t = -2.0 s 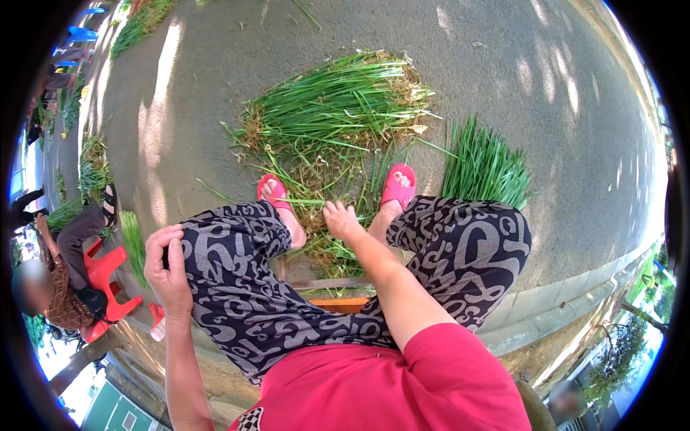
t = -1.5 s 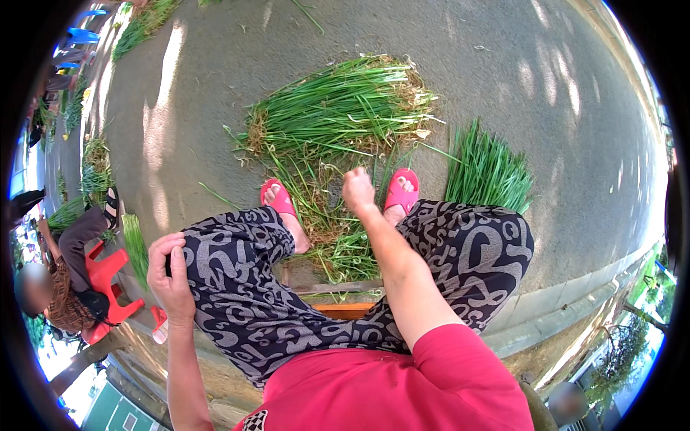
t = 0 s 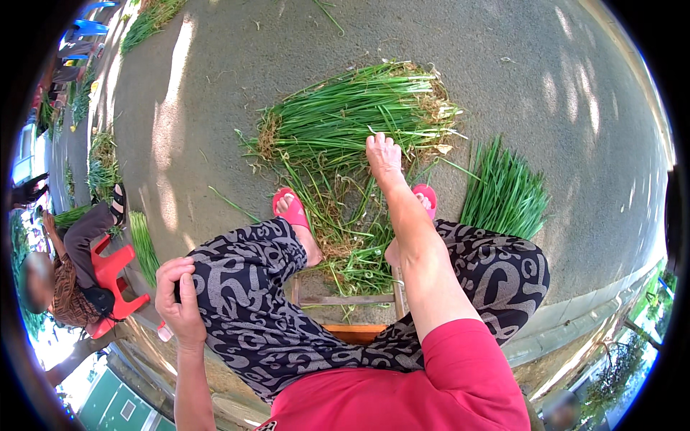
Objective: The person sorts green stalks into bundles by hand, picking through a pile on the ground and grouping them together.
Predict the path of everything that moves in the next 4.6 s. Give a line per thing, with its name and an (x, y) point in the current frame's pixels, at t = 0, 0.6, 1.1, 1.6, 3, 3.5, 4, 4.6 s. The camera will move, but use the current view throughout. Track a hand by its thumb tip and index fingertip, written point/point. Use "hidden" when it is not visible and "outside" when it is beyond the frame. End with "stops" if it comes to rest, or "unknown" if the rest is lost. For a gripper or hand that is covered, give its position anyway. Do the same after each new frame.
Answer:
bunch of green stalks with dry husks: hidden hidden (352, 177) (360, 151) (370, 152) stops
right hand: (374, 147)/(374, 144) (366, 196)/(367, 195) (395, 173)/(398, 169) (398, 169)/(399, 165) (412, 148)/(411, 143) (408, 164)/(408, 161) (415, 159)/(413, 150) (408, 164)/(408, 150)

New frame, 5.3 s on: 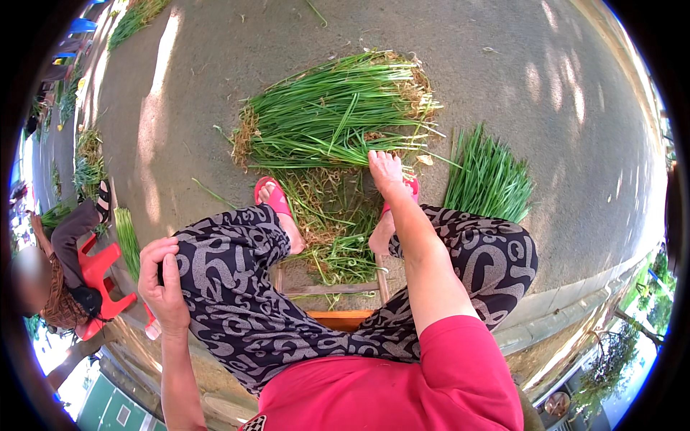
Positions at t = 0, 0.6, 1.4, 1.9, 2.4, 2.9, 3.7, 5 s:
bunch of green stalks with dry husks: (345, 153) (343, 156) (346, 116) (319, 51) (275, 215) (208, 252) (202, 227) (212, 241)
right hand: (376, 165)/(374, 159) (376, 168)/(375, 158) (393, 127)/(389, 118) (402, 90)/(409, 69) (310, 270)/(303, 262) (318, 275)/(291, 265) (304, 271)/(309, 246) (305, 273)/(299, 269)

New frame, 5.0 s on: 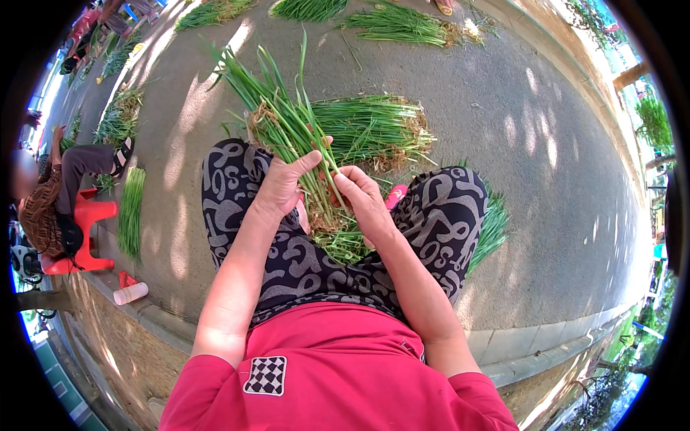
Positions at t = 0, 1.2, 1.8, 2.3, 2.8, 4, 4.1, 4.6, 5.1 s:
bunch of green stalks with dry husks: (286, 131) (267, 134) (275, 130) (270, 139) (279, 136) (295, 131) (295, 130) (283, 130) (284, 132)
small bunch of clean green stalks: hidden hidden hidden (349, 114) (370, 128) (317, 128) (326, 131) (347, 106) (351, 119)
left hand: (320, 152)/(320, 135) (294, 140)/(284, 123) (307, 146)/(301, 128) (291, 139)/(289, 122) (305, 146)/(300, 128) (324, 158)/(320, 141) (322, 157)/(318, 138) (316, 152)/(310, 131) (317, 152)/(311, 131)
right hand: (339, 175)/(331, 180) (347, 180)/(350, 181) (349, 166)/(344, 166) (363, 162)/(359, 160) (371, 157)/(367, 153) (325, 185)/(333, 174) (329, 181)/(336, 169) (344, 170)/(350, 160) (350, 166)/(349, 156)

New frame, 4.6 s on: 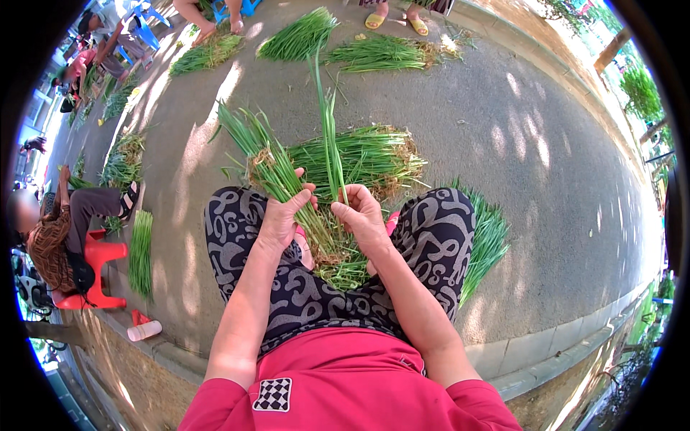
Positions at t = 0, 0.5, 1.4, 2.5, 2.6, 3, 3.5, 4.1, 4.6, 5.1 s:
bunch of green stalks with dry husks: (276, 172) (277, 174) (282, 174) (298, 171) (305, 175) (297, 173) (263, 183) (275, 180) stops
small bunch of clean green stalks: (331, 145) (336, 157) (323, 166) hidden hidden hidden hidden hidden (316, 162) (334, 162)
left hand: (308, 191)/(301, 172) (309, 190)/(302, 172) (314, 193)/(309, 178) (325, 205)/(321, 194) (329, 209)/(326, 196) (322, 202)/(321, 195) (285, 180)/(281, 178) (299, 186)/(295, 182) (304, 188)/(302, 179) (302, 187)/(299, 177)
right hand: (335, 204)/(340, 195) (340, 200)/(338, 191) (337, 199)/(332, 197) (333, 199)/(330, 200) (334, 196)/(331, 197) (341, 194)/(339, 195) (338, 216)/(340, 217) (336, 206)/(336, 206) (334, 207)/(331, 203) (337, 204)/(337, 201)

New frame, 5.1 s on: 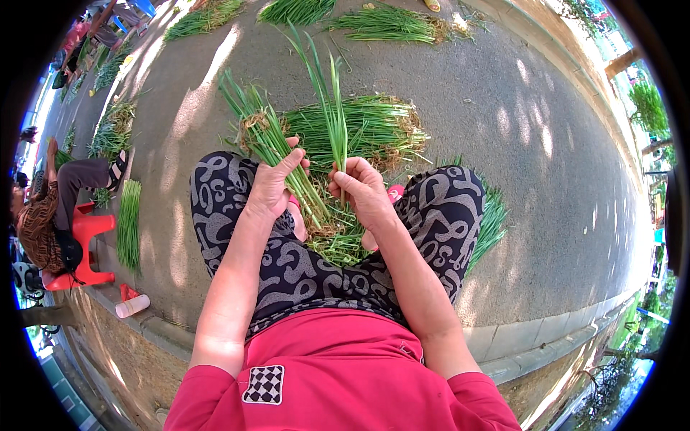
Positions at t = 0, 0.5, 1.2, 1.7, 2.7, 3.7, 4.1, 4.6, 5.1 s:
small bunch of clean green stalks: (336, 127) (319, 137) (305, 136) (304, 141) (306, 164) (319, 139) (346, 131) (336, 147) (359, 137)
left hand: (300, 153)/(297, 141) (311, 160)/(306, 154) (307, 158)/(307, 151) (309, 158)/(310, 153) (289, 148)/(290, 143) (307, 160)/(305, 150) (303, 155)/(299, 144) (308, 157)/(304, 145) (295, 152)/(290, 139)
right hand: (337, 173)/(338, 170) (321, 186)/(323, 179) (328, 182)/(329, 165) (324, 191)/(329, 176) (356, 161)/(358, 161) (332, 178)/(324, 170) (346, 163)/(342, 161) (319, 187)/(322, 175) (337, 173)/(338, 166)

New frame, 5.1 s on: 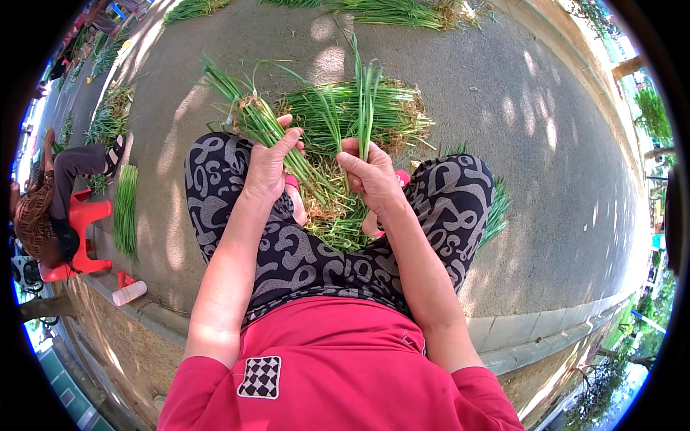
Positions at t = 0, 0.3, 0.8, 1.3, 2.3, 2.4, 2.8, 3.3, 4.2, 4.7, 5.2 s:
bunch of green stalks with dry husks: (267, 129) (271, 125) (282, 128) (292, 129) (317, 142) (316, 143) (287, 125) (288, 126) (261, 128) (266, 119) (288, 118)
small bunch of clean green stalks: (364, 119) (364, 114) (346, 123) (354, 124) (442, 120) (441, 121) (406, 112) (337, 132) (393, 117) (400, 121) (356, 125)
left hand: (297, 133)/(291, 119) (300, 136)/(296, 125) (311, 140)/(307, 133) (317, 144)/(318, 133) (336, 178)/(331, 172) (337, 174)/(331, 173) (314, 139)/(317, 133) (316, 140)/(316, 127) (288, 127)/(285, 119) (297, 130)/(294, 121) (314, 136)/(316, 126)
right hand: (341, 155)/(342, 148) (341, 156)/(344, 147) (331, 165)/(331, 156) (342, 151)/(337, 151) (427, 123)/(421, 115) (426, 123)/(419, 117) (388, 129)/(382, 127) (323, 169)/(328, 162) (370, 143)/(372, 143) (382, 142)/(380, 146) (337, 155)/(342, 149)

